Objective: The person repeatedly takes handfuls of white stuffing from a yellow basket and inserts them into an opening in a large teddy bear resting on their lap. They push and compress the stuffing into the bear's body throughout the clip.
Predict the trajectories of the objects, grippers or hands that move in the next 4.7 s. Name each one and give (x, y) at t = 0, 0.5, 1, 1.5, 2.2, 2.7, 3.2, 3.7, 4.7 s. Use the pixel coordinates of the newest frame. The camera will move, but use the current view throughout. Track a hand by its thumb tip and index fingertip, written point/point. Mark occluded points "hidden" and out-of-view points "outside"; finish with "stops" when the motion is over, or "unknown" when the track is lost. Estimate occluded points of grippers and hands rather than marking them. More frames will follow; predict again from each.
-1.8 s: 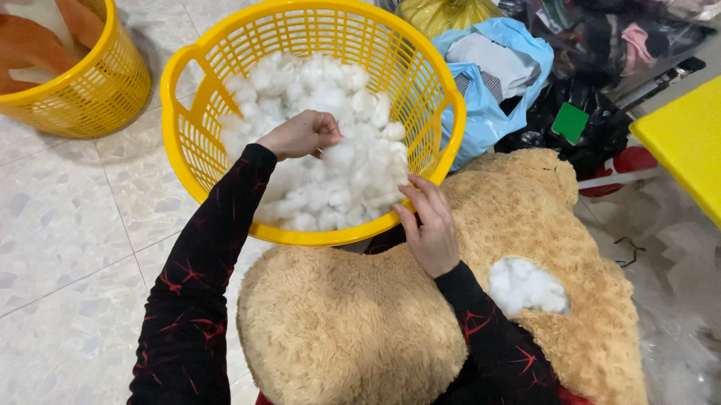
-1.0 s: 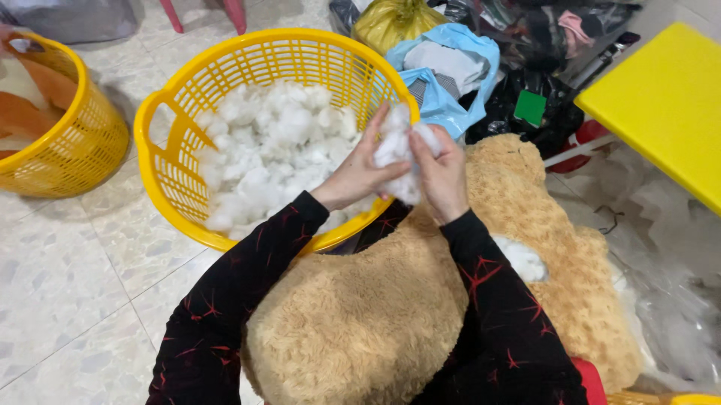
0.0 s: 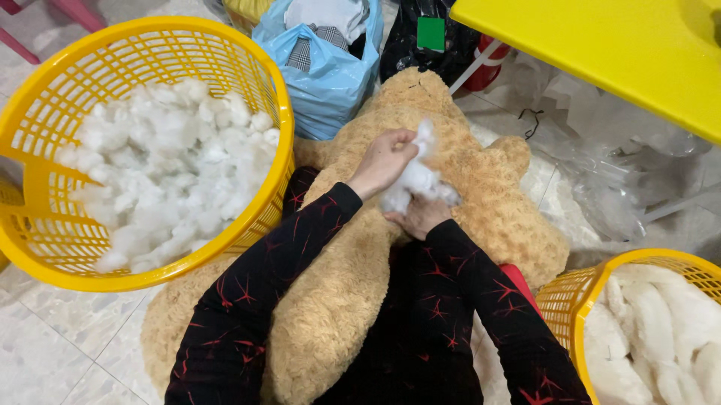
handful of white stuffing: (418, 169) (424, 195) (397, 197) hidden hidden hidden hidden hidden hidden
left hand: (417, 146)/(415, 134) (416, 198)/(408, 192) (384, 230)/(380, 204) (381, 222)/(376, 215) (389, 212)/(394, 198) (381, 217)/(374, 213) (382, 222)/(381, 188) (417, 215)/(405, 187) (443, 201)/(420, 177)
right hand: (387, 218)/(412, 196) (428, 228)/(436, 197) (393, 226)/(404, 188) (418, 223)/(435, 199) (429, 219)/(422, 196) (432, 217)/(434, 207) (404, 208)/(438, 196) (434, 223)/(433, 204) (527, 262)/(535, 224)

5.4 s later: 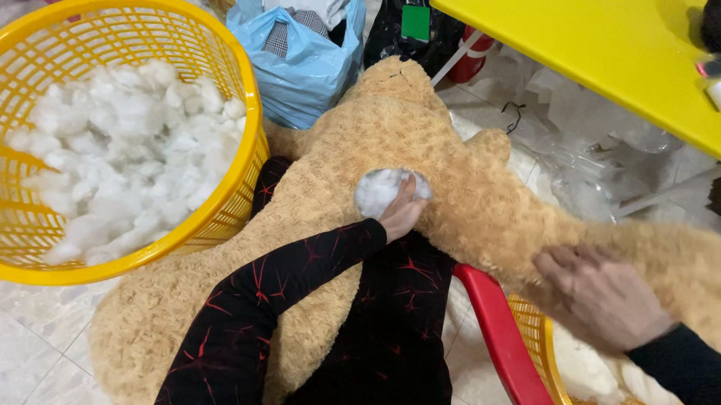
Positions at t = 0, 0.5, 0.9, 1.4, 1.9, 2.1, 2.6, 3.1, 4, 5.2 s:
large tan teddy bear: (349, 198) (340, 201) (345, 203) (352, 195) (351, 203) (349, 201) (328, 207) (335, 213) (341, 199) (351, 201)
left hand: (424, 201)/(409, 175) (414, 198)/(405, 179) (396, 207)/(398, 177) (427, 194)/(427, 193) (372, 190)/(374, 146) (368, 188)/(378, 153) (351, 181)/(350, 141) (367, 193)/(347, 144) (375, 207)/(385, 168) (381, 216)/(375, 202)
right hand: (544, 290)/(555, 261) (449, 190)/(457, 171) (401, 173)/(411, 129) (430, 157)/(442, 121) (372, 225)/(370, 193) (389, 195)/(406, 188) (379, 190)/(376, 160) (379, 175)/(370, 124) (384, 206)/(384, 150) (410, 208)/(417, 205)

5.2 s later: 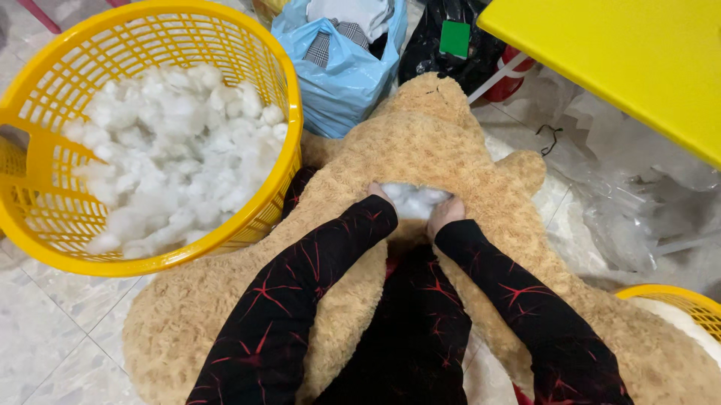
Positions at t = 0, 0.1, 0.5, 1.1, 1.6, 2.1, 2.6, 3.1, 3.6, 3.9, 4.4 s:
large tan teddy bear: (376, 207) (376, 211) (374, 203) (374, 204) (369, 209) (364, 218) (367, 216) (368, 209) (370, 208) (370, 210) (373, 217)
left hand: (406, 226)/(401, 211) (412, 230)/(408, 213) (406, 220)/(404, 195) (399, 232)/(395, 213) (394, 202)/(400, 162) (391, 193)/(394, 190) (409, 236)/(405, 232) (396, 245)/(394, 236) (390, 242)/(384, 222) (406, 187)/(407, 161) (386, 210)/(382, 182)
right hand: (435, 221)/(442, 218) (434, 229)/(441, 226) (417, 213)/(416, 191) (431, 225)/(435, 209) (412, 203)/(424, 158) (416, 206)/(414, 202) (413, 245)/(417, 247) (394, 262)/(388, 251) (413, 229)/(427, 200) (419, 181)/(423, 161) (406, 193)/(417, 157)

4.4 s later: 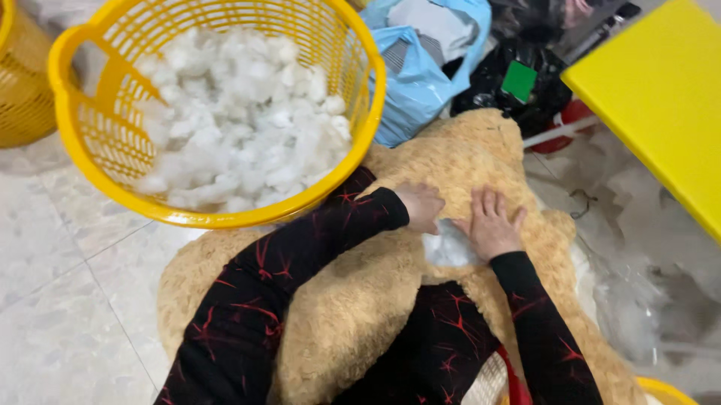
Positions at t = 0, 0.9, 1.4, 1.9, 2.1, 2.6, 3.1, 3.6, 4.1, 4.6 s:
handful of white stuffing: hidden hidden (353, 102) (493, 222) (481, 229) (485, 236) (478, 244) (494, 228) (491, 240) (460, 237)
left hand: (437, 231)/(437, 203) (296, 140)/(294, 125) (340, 79)/(335, 75) (484, 220)/(504, 198) (455, 197)/(456, 197) (469, 217)/(473, 215) (509, 223)/(512, 198) (498, 226)/(492, 221) (456, 246)/(490, 207) (408, 248)/(437, 227)
right hand: (456, 220)/(476, 187) (389, 176)/(387, 156) (417, 168)/(453, 112) (517, 216)/(517, 212) (536, 238)/(536, 234) (509, 245)/(506, 239) (496, 245)/(505, 223) (502, 232)/(500, 221) (515, 258)/(531, 228) (455, 266)/(469, 244)

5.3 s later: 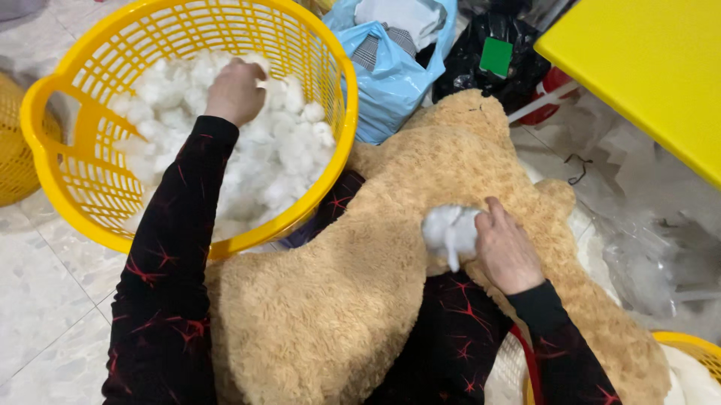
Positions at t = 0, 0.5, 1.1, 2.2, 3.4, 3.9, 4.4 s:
large tan teddy bear: (412, 225) (421, 223) (421, 223) (423, 215) (411, 223) stops
handful of white stuffing: hidden hidden (244, 74) (481, 221) hidden hidden hidden
left hand: (266, 92)/(266, 80) (227, 109)/(230, 105) (221, 70)/(224, 71) (451, 259)/(462, 215) (292, 117)/(302, 110) (224, 119)/(228, 120) (245, 103)/(246, 98)
right hand: (484, 242)/(485, 225) (450, 257)/(450, 208) (452, 245)/(455, 209) (502, 243)/(503, 211) (469, 246)/(478, 196) (425, 219)/(430, 175) (312, 172)/(327, 107)

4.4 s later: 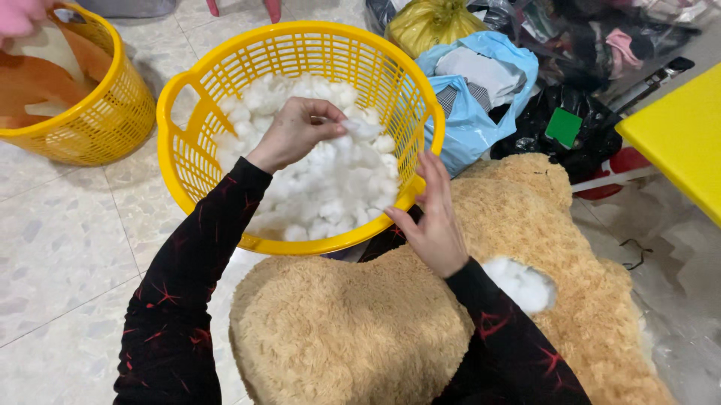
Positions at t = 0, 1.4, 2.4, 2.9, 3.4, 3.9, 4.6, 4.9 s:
handful of white stuffing: (356, 129) (508, 274) hidden hidden hidden hidden hidden hidden
handful of white stuffing: hidden hidden hidden hidden hidden (356, 159) (568, 282) (561, 292)
left hand: (343, 131)/(344, 127) (487, 253)/(520, 263) (351, 188)/(364, 172) (367, 186)/(366, 187) (347, 170)/(363, 156) (354, 166)/(355, 153) (576, 268)/(563, 253) (532, 299)/(550, 281)
right hand: (392, 208)/(424, 154) (518, 298)/(530, 271) (448, 253)/(448, 231) (461, 254)/(462, 239) (451, 256)/(453, 236) (414, 221)/(430, 183) (576, 293)/(577, 279) (540, 332)/(562, 300)

